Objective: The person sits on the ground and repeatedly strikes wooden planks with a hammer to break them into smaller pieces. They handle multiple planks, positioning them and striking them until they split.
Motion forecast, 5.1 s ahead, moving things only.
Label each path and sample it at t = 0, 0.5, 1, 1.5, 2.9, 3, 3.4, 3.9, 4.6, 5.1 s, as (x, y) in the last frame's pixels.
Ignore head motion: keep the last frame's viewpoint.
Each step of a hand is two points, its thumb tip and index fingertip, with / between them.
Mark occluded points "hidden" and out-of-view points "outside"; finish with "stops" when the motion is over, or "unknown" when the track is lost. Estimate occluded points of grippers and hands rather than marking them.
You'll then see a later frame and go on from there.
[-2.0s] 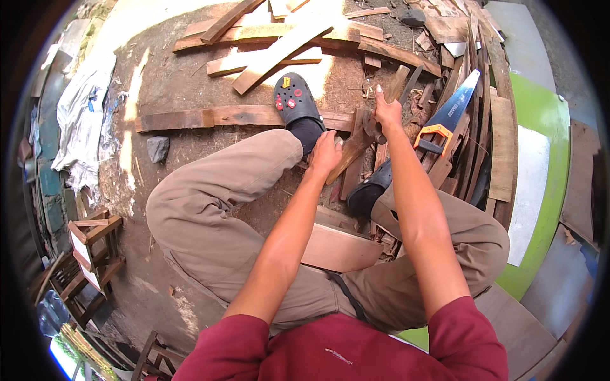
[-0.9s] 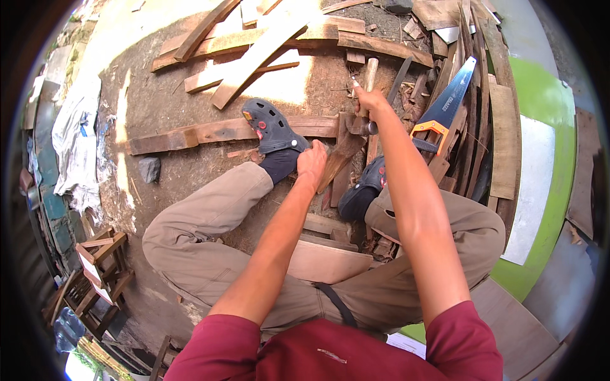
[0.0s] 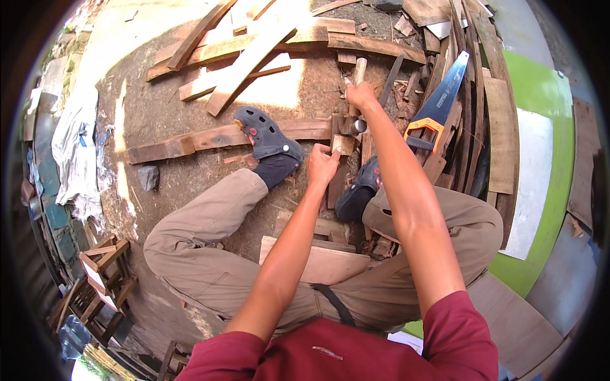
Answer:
claw hammer with wooden handle: (356, 98) (356, 100) (355, 99) (359, 105) (366, 221) (384, 269) (412, 361) (401, 213) (380, 208) (379, 208)
small pale wood block: (343, 145) (340, 143) (337, 142) (333, 169) hidden hidden hidden hidden hidden hidden
left hand: (338, 149)/(327, 149) (341, 146)/(329, 149) (335, 139)/(327, 149) (327, 164)/(319, 167) (350, 225)/(349, 189) (364, 264)/(367, 236) (470, 370)/(431, 346) (429, 184)/(416, 193) (408, 181)/(393, 190) (405, 182)/(388, 193)
right hand: (344, 82)/(351, 93) (350, 69)/(350, 86) (347, 56)/(350, 73) (355, 56)/(354, 76) (363, 233)/(345, 234) (370, 327)/(361, 287) (417, 262)/(420, 250) (387, 251)/(392, 254) (368, 245)/(365, 251) (374, 244)/(389, 252)

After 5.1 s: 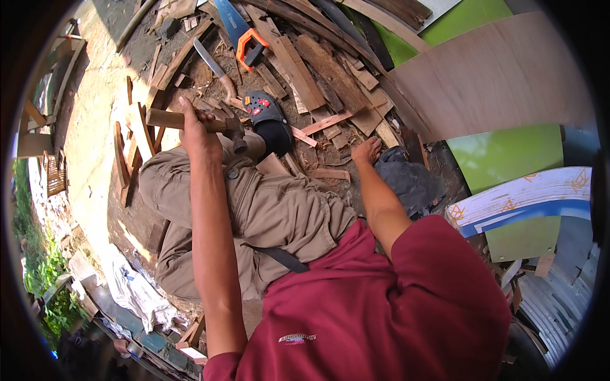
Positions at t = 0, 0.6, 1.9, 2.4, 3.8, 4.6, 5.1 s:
claw hammer with wooden handle: (200, 123) (203, 119) (178, 219) (180, 215) (183, 215) (181, 215) (164, 176)
small dark wood piece: hidden (363, 133) (230, 121) hidden (209, 105) stops
left hand: (180, 99)/(194, 111) (188, 94)/(199, 105) (160, 222)/(174, 219) (164, 218)/(175, 214) (168, 218)/(180, 216) (167, 216)/(178, 214) (149, 175)/(162, 174)
right hand: (355, 146)/(378, 139) (361, 139)/(369, 138) (232, 133)/(237, 116) (233, 137)/(230, 133) (213, 106)/(212, 99) (223, 106)/(215, 99) (222, 107)/(216, 101)

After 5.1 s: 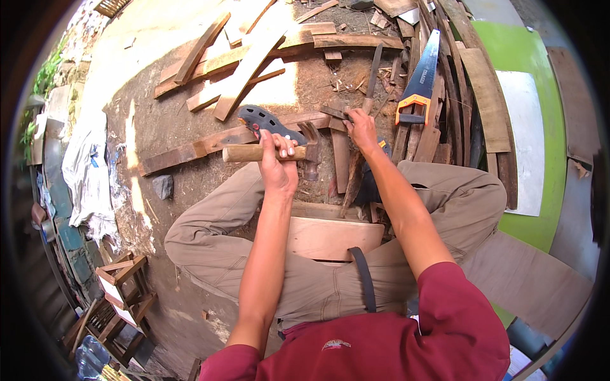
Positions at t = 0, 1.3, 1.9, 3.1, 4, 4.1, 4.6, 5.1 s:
claw hammer with wooden handle: (276, 152) (280, 166) (288, 158) (341, 98) (347, 101) (350, 105) (352, 106) (355, 107)
small dark wood piece: (334, 112) (332, 124) (332, 117) (353, 116) (353, 120) (349, 121) (331, 124) (331, 123)
left hand: (259, 132)/(274, 146) (266, 145)/(278, 160) (277, 135)/(286, 151) (354, 80)/(347, 94) (341, 63)/(361, 88) (334, 66)/(360, 86) (308, 94)/(321, 104) (317, 107)/(313, 114)
right hand: (345, 123)/(346, 112) (344, 133)/(344, 122) (345, 123)/(346, 116) (357, 123)/(354, 117) (348, 124)/(359, 113) (361, 100)/(367, 94) (355, 61)/(354, 75) (357, 62)/(355, 75)

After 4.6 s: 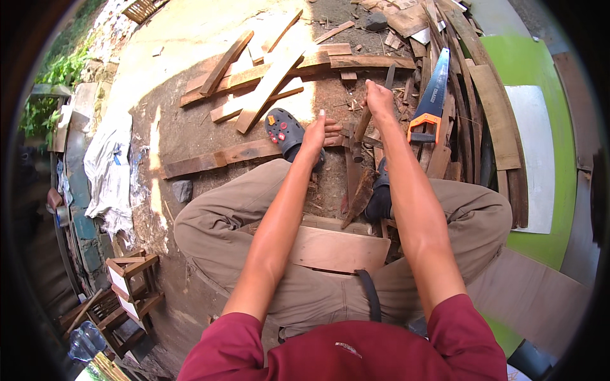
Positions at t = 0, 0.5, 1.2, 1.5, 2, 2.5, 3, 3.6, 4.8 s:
claw hammer with wooden handle: (363, 124) (364, 124) (360, 121) (361, 126) (359, 144) (359, 111) (361, 141) (385, 216) (394, 211)
small dark wood piece: (343, 141) (342, 140) (332, 113) (332, 113) (332, 113) (332, 113) (332, 113) hidden hidden
short brown plank with nail holes: (353, 171) (353, 171) (353, 171) (353, 171) (353, 171) (353, 171) (353, 171) (353, 171) (345, 129)
left hand: (321, 111)/(334, 121) (330, 125)/(328, 132) (329, 116)/(319, 112) (326, 117)/(321, 110) (327, 120)/(322, 113) (328, 116)/(317, 106) (325, 119)/(317, 107) (324, 114)/(310, 105) (347, 159)/(327, 143)
right hand: (366, 80)/(364, 94) (367, 81)/(365, 94) (371, 83)/(374, 100) (369, 96)/(376, 107) (372, 131)/(379, 144) (371, 66)/(364, 98) (371, 118)/(381, 136) (392, 205)/(402, 219) (432, 195)/(427, 225)

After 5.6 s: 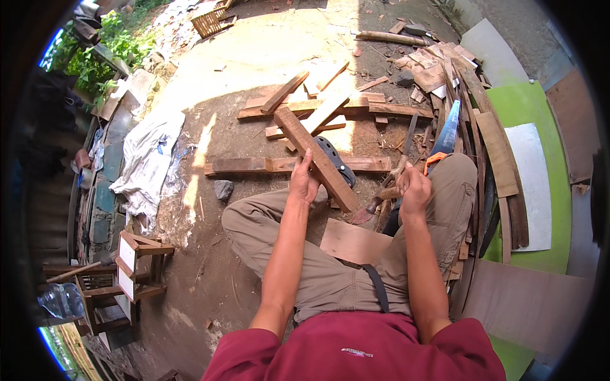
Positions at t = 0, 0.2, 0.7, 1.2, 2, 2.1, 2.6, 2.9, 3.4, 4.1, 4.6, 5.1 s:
claw hammer with wooden handle: (389, 193) (384, 196) (375, 219) (377, 221) (382, 224) (382, 224) hidden hidden hidden hidden hidden hidden
short brown plank with nail holes: (317, 159) (311, 164) (311, 175) (320, 149) (469, 91) stops
long pale wood slat: (504, 224) (504, 224) (504, 224) (504, 224) (504, 224) (504, 224) (504, 224) (504, 224) (504, 224) (548, 200) (538, 209) (538, 209)
tan plywood piece: (498, 153) (498, 153) (498, 153) (498, 153) (498, 153) (498, 153) (498, 153) (498, 153) (498, 153) (510, 138) (506, 143) (506, 143)
long thin dark wood strip: hidden hidden hidden hidden hidden hidden (496, 194) (496, 194) (496, 194) (496, 194) (487, 182) (517, 194)
left hand: (309, 150)/(316, 147) (322, 155)/(311, 151) (297, 157)/(311, 155) (314, 150)/(316, 151) (322, 177)/(328, 180) (324, 174)/(329, 177) (393, 131)/(399, 133) (457, 134)/(460, 140) (462, 134)/(458, 142) (449, 172)/(452, 161) (445, 164)/(445, 152) (438, 165)/(437, 149)
right hand: (410, 164)/(408, 185) (391, 147)/(392, 168) (366, 178)/(371, 189) (335, 186)/(349, 173) (490, 106)/(490, 115) (496, 113)/(497, 120) (482, 207)/(479, 214) (467, 237)/(477, 243) (469, 233)/(479, 237) (540, 202)/(539, 205) (466, 216)/(478, 217) (508, 209)/(515, 211)

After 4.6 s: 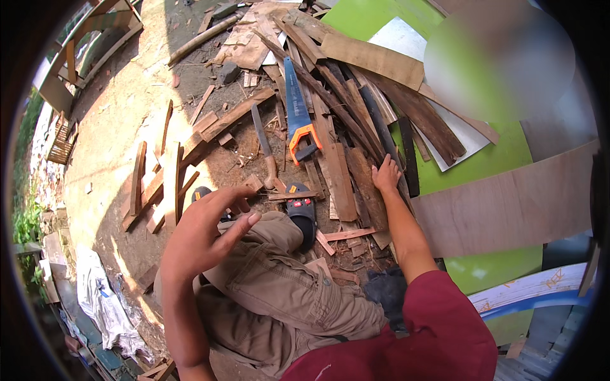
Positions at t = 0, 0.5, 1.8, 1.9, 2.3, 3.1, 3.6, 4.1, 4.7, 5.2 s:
long thin dark wood strip: (370, 129) (416, 117) (343, 126) stops
thick dark brown plank: hidden hidden (369, 86) (369, 86) (369, 86) (361, 81) (367, 84) (367, 88) (348, 66) (357, 106)
left hand: (255, 220)/(250, 197) (246, 231)/(239, 202) (241, 242)/(234, 206) (239, 239)/(231, 205) (235, 247)/(226, 208) (217, 249)/(209, 213) (215, 242)/(206, 199) (224, 225)/(218, 195) (228, 197)/(221, 185) (204, 185)/(201, 178)
right hand: (375, 164)/(390, 155) (418, 131)/(428, 126) (380, 106)/(397, 111) (378, 104)/(398, 109) (373, 101)/(395, 108) (377, 96)/(397, 105) (383, 95)/(399, 105) (380, 99)/(394, 107) (370, 76)/(358, 89) (400, 132)/(379, 135)

